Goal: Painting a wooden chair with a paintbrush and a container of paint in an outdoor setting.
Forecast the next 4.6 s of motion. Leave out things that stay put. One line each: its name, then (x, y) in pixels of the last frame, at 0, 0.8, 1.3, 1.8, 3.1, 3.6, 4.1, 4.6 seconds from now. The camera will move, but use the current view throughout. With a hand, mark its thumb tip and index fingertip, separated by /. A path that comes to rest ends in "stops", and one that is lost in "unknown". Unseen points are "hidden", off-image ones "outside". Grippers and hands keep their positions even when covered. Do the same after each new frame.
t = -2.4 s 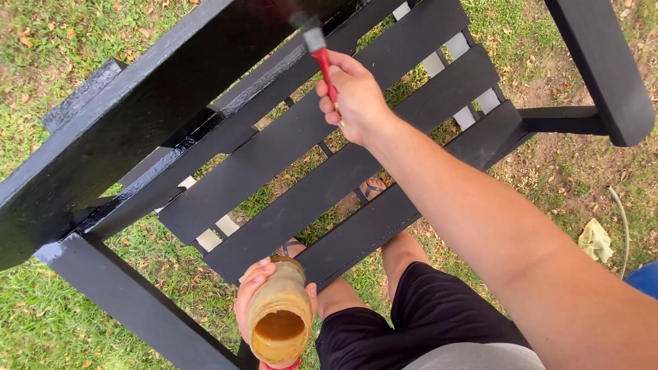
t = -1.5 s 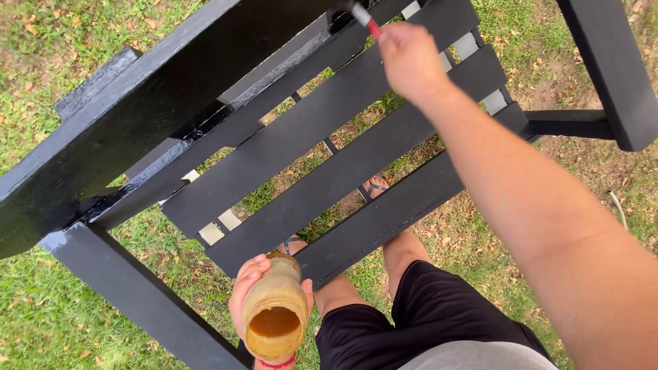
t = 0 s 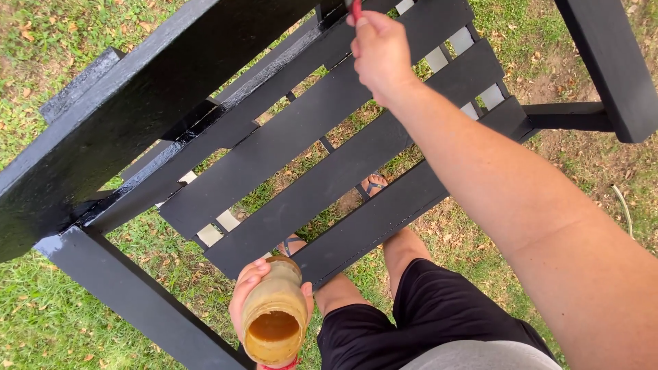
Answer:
red-handled paintbrush: (357, 8) (394, 10) (356, 46) hidden hidden (331, 63) (416, 4) (391, 10)
right hand: (365, 19)/(346, 22) (400, 19)/(383, 22) (370, 52)/(363, 65) unknown

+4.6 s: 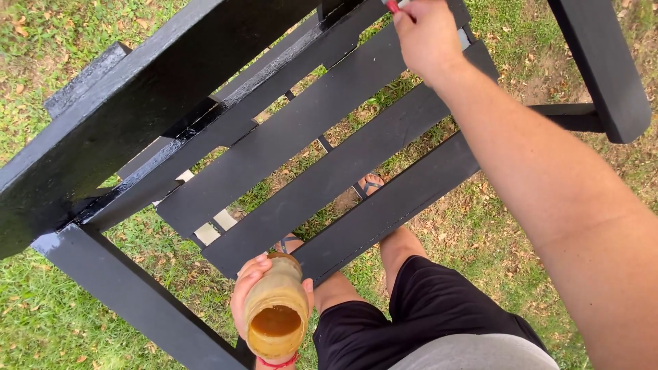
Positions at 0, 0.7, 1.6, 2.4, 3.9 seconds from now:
red-handled paintbrush: (393, 6) (409, 16) hidden (360, 44) (392, 14)
right hand: (404, 14)/(411, 33) (414, 24)/(403, 36) (399, 5)/(395, 17) (368, 53)/(355, 61) (400, 16)/(398, 35)

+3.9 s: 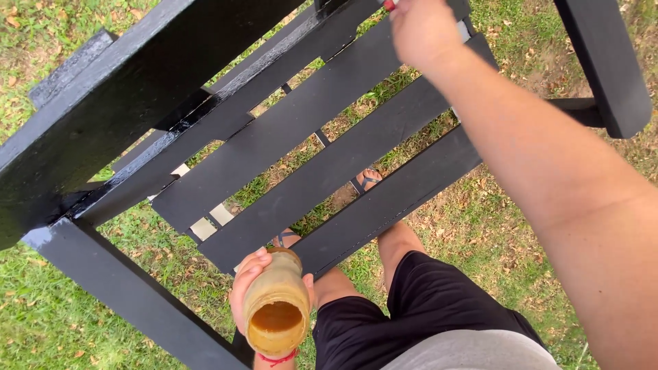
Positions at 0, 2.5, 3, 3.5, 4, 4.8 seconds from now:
jar of amber varnish: (277, 302) outside outside outside hidden hidden
left hand: (312, 281)/(258, 264) outside outside outside unknown

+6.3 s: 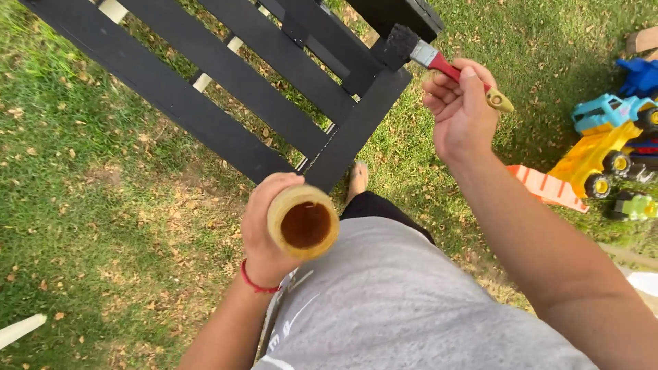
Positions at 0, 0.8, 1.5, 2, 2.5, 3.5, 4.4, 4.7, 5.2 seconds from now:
red-handled paintbrush: (442, 66) (346, 28) (333, 27) (333, 31) (319, 15) (359, 32) (384, 69) (376, 55) (400, 71)
jar of amber varnish: (302, 220) (304, 135) (287, 126) (286, 113) (288, 115) (296, 102) (301, 91) (299, 95) (292, 116)
left hand: (332, 236)/(297, 185) (331, 129)/(291, 111) (315, 133)/(269, 97) (312, 121)/(266, 85) (314, 125)/(269, 88) (322, 117)/(277, 71) (327, 105)/(285, 61) (324, 111)/(282, 65) (318, 124)/(274, 90)
right hand: (466, 70)/(453, 63) (346, 38)/(343, 33) (330, 36)/(327, 31) (330, 40)/(329, 41) (319, 32)/(315, 26) (358, 42)/(353, 36) (383, 75)/(379, 77) (378, 62)/(374, 64) (401, 75)/(394, 73)

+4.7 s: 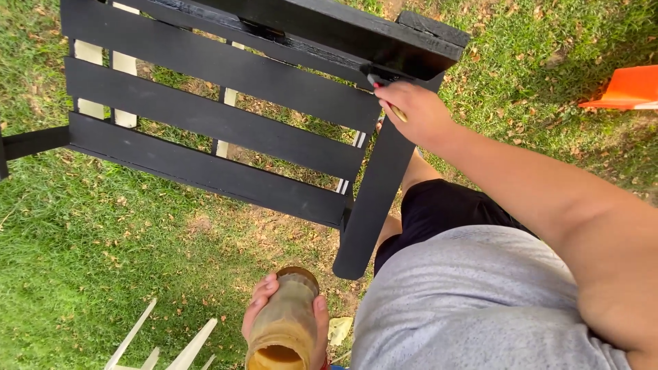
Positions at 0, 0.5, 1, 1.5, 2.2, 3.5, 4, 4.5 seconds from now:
red-handled paintbrush: (380, 90) (421, 94) (392, 93) (401, 94) (455, 76) (467, 63) (457, 71) (456, 91)
jar of amber varnish: (285, 323) (291, 318) (294, 314) (285, 300) (298, 256) (309, 246) stops
left hand: (322, 303)/(255, 295) (323, 302)/(263, 293) (314, 293)/(279, 290) (302, 285)/(273, 283) (320, 245)/(285, 243) (332, 236)/(298, 230) stops
right hand: (385, 102)/(381, 103) (423, 102)/(413, 98) (398, 103)/(392, 96) (411, 104)/(408, 96) (467, 72)/(462, 75) (466, 61)/(460, 63) (467, 67)/(455, 69) (465, 88)/(458, 87)

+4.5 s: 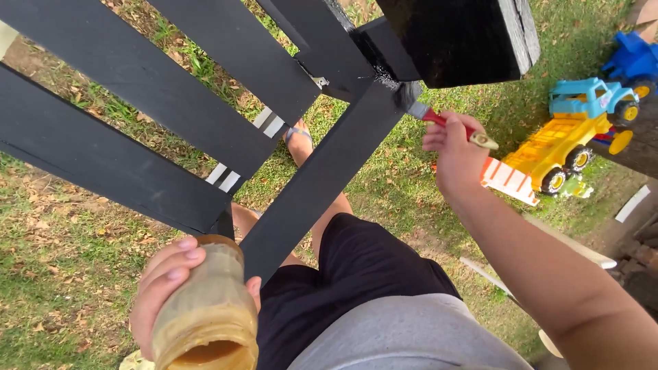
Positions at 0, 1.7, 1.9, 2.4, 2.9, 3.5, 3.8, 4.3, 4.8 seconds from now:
red-handled paintbrush: (436, 118) (358, 298) (273, 319) (223, 319) (240, 302) (296, 320) (286, 311) (320, 287) (365, 174)
jar of amber varnish: (207, 308) (179, 275) (169, 286) (165, 292) (172, 280) (174, 279) (184, 268) (189, 258) (190, 251)
left hand: (258, 286)/(184, 268) (184, 267)/(140, 237) (163, 271)/(131, 250) (153, 267)/(125, 253) (157, 262)/(136, 243) (163, 254)/(135, 241) (178, 238)/(141, 234) (186, 245)/(151, 222) (177, 225)/(161, 212)
right hand: (447, 120)/(440, 115) (395, 360)/(401, 340) (311, 359)/(295, 350) (250, 324)/(243, 314) (271, 318)/(261, 307) outside/(312, 341) (316, 366)/(289, 348) (359, 332)/(338, 319) (352, 251)/(351, 211)

